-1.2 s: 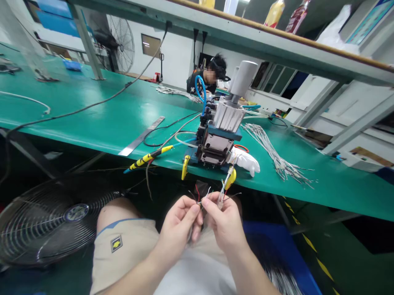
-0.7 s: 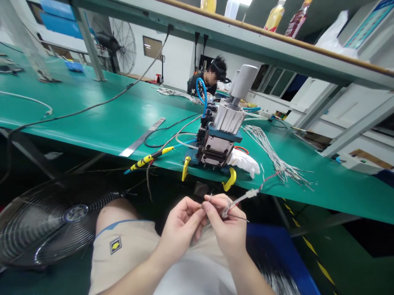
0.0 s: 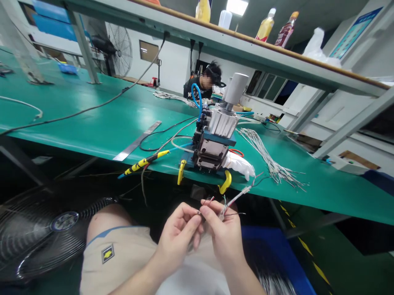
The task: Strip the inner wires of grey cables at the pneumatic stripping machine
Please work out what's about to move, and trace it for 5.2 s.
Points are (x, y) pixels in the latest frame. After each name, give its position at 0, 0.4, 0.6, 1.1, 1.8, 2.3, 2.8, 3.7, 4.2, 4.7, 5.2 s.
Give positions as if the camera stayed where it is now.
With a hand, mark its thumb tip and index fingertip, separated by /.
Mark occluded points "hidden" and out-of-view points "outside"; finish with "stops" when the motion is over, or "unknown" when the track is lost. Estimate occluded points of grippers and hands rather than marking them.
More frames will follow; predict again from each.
grey cable with coloured inner wires: (199, 216) (200, 216) (199, 216) (196, 220) (194, 225) (200, 223) (206, 225) (200, 226) (198, 228) stops
left hand: (199, 213)/(196, 219) (200, 215)/(197, 219) (199, 214)/(197, 219) (198, 213)/(193, 220) (199, 212)/(194, 221) (200, 217)/(197, 222) (207, 225)/(206, 238) (207, 211)/(208, 216) (206, 208)/(206, 212) (206, 205)/(203, 216) (203, 205)/(202, 215)
right hand: (202, 206)/(203, 203) (203, 204)/(203, 207) (201, 208)/(201, 208) (200, 208)/(202, 218) (201, 209)/(200, 215) (201, 207)/(202, 215) (205, 203)/(210, 220) (209, 199)/(206, 203) (208, 201)/(206, 207) (206, 201)/(202, 203) (209, 200)/(204, 200)

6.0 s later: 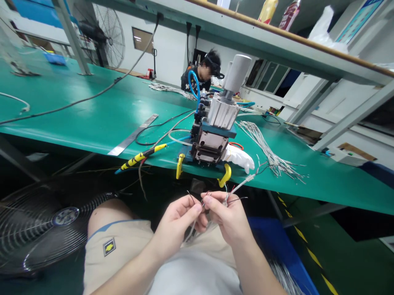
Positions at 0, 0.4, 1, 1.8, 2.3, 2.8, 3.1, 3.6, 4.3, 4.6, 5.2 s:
grey cable with coloured inner wires: (194, 224) (194, 223) (197, 220) (202, 224) (203, 223) (204, 223) (206, 228) (205, 223) (210, 220) (213, 217) (203, 193)
grey cables with coloured inner wires: (233, 193) (236, 194) (238, 197) (236, 221) (240, 232) (236, 216) (236, 206) (234, 199) (235, 193) (242, 190) (239, 187)
left hand: (204, 204)/(203, 214) (203, 202)/(202, 213) (204, 200)/(203, 210) (208, 229)/(203, 250) (205, 227)/(202, 237) (205, 227)/(200, 239) (205, 223)/(204, 241) (204, 214)/(207, 236) (210, 211)/(207, 230) (215, 207)/(211, 226) (206, 158)/(210, 173)
right hand: (204, 197)/(201, 196) (208, 194)/(206, 201) (210, 194)/(208, 205) (205, 223)/(203, 227) (208, 220)/(206, 228) (205, 216)/(208, 228) (205, 209)/(210, 220) (203, 206)/(203, 210) (211, 196)/(215, 205) (217, 193)/(218, 200) (220, 186)/(216, 183)

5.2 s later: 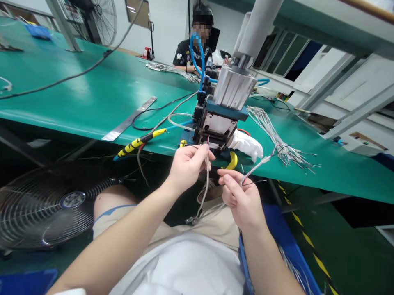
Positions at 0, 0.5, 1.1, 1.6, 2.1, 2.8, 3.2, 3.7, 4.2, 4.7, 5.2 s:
grey cable with coloured inner wires: (206, 182) (203, 179) (203, 179) (202, 179) (209, 205) (213, 218) (215, 216) (209, 219) (209, 219) (211, 216) (176, 192)
grey cables with coloured inner wires: (246, 177) (243, 180) (242, 181) (243, 182) (252, 181) (253, 189) (252, 189) (255, 190) (251, 190) (252, 190) (207, 196)
left hand: (210, 144)/(214, 161) (207, 139)/(213, 152) (207, 139)/(212, 152) (208, 138)/(212, 152) (214, 179)/(219, 199) (212, 208)/(216, 226) (216, 211)/(217, 230) (207, 205)/(221, 208) (214, 203)/(210, 222) (215, 204)/(209, 215) (185, 170)/(197, 171)
right hand: (225, 175)/(220, 171) (221, 180)/(215, 180) (219, 182)/(213, 181) (218, 184)/(212, 184) (225, 181)/(218, 180) (216, 194)/(218, 199) (216, 195)/(216, 200) (223, 193)/(224, 200) (216, 193)/(217, 197) (217, 190)/(217, 195) (200, 209)/(191, 213)

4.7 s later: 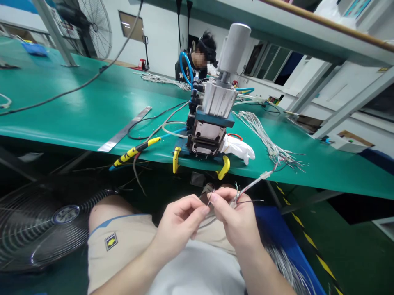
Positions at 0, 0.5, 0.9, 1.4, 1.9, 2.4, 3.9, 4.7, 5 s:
grey cable with coloured inner wires: (205, 220) (171, 198) (151, 187) (168, 199) (176, 202) (175, 201) (182, 217) (179, 200) (179, 201)
grey cables with coloured inner wires: (243, 191) (201, 200) (205, 207) (220, 200) (218, 197) (219, 203) (217, 197) stops
left hand: (209, 207)/(204, 219) (179, 176)/(192, 177) (155, 163)/(159, 164) (194, 195)/(191, 197) (200, 201)/(199, 203) (204, 203)/(194, 204) (196, 203)/(199, 199) (195, 195)/(198, 202) (203, 199)/(199, 204)
right hand: (210, 194)/(210, 198) (195, 213)/(187, 218) (213, 193)/(199, 190) (203, 193)/(206, 189) (206, 188)/(207, 190) (205, 199)/(208, 191) (203, 191)/(207, 198) (209, 190)/(209, 192) (212, 186)/(210, 188)

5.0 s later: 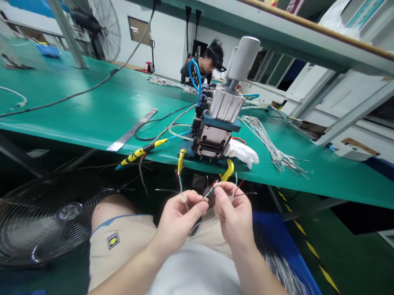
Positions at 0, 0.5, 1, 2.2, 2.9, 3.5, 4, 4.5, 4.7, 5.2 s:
grey cable with coloured inner wires: (185, 202) (185, 202) (186, 199) (184, 200) (181, 200) (182, 198) (183, 201) (184, 202) (185, 203) (190, 226)
left hand: (208, 201)/(204, 206) (207, 202)/(205, 206) (208, 200)/(202, 207) (206, 201)/(202, 205) (206, 201)/(201, 203) (207, 201)/(198, 206) (209, 202)/(201, 208) (207, 202)/(199, 210) (209, 203)/(199, 211) (206, 225)/(208, 228)
right hand: (218, 189)/(215, 191) (212, 188)/(209, 193) (211, 186)/(212, 192) (205, 192)/(205, 194) (204, 194)/(206, 200) (205, 193)/(206, 198) (206, 193)/(205, 193) (203, 194)/(202, 194) (203, 196)/(204, 197) (209, 193)/(220, 206)

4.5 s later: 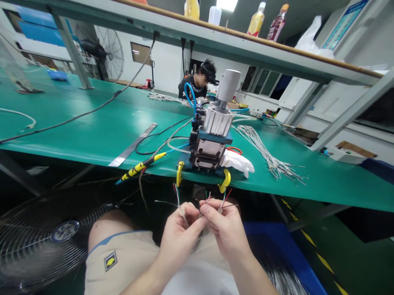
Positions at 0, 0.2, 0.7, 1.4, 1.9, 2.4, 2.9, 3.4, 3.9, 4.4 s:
grey cable with coloured inner wires: (183, 215) (184, 215) (190, 240) (189, 226) (196, 240) (192, 230) (179, 227) (178, 225) (178, 227) (187, 236)
grey cables with coloured inner wires: (215, 210) (216, 210) (221, 211) (217, 217) (223, 223) (219, 213) (217, 211) (217, 210) (220, 210) (220, 213)
left hand: (206, 213)/(198, 222) (207, 215)/(198, 224) (206, 238)/(207, 241) (203, 221)/(202, 229) (205, 226)/(205, 237) (205, 218)/(206, 235) (203, 210)/(205, 231) (201, 208)/(205, 224) (201, 215)/(206, 228) (207, 214)/(209, 227)
right hand: (201, 206)/(200, 206) (201, 208)/(203, 208) (207, 205)/(219, 217) (207, 211)/(209, 222) (212, 216)/(211, 223) (208, 201)/(212, 213) (204, 205)/(204, 207) (205, 203)/(203, 209) (205, 208)/(211, 211) (211, 203)/(211, 213)

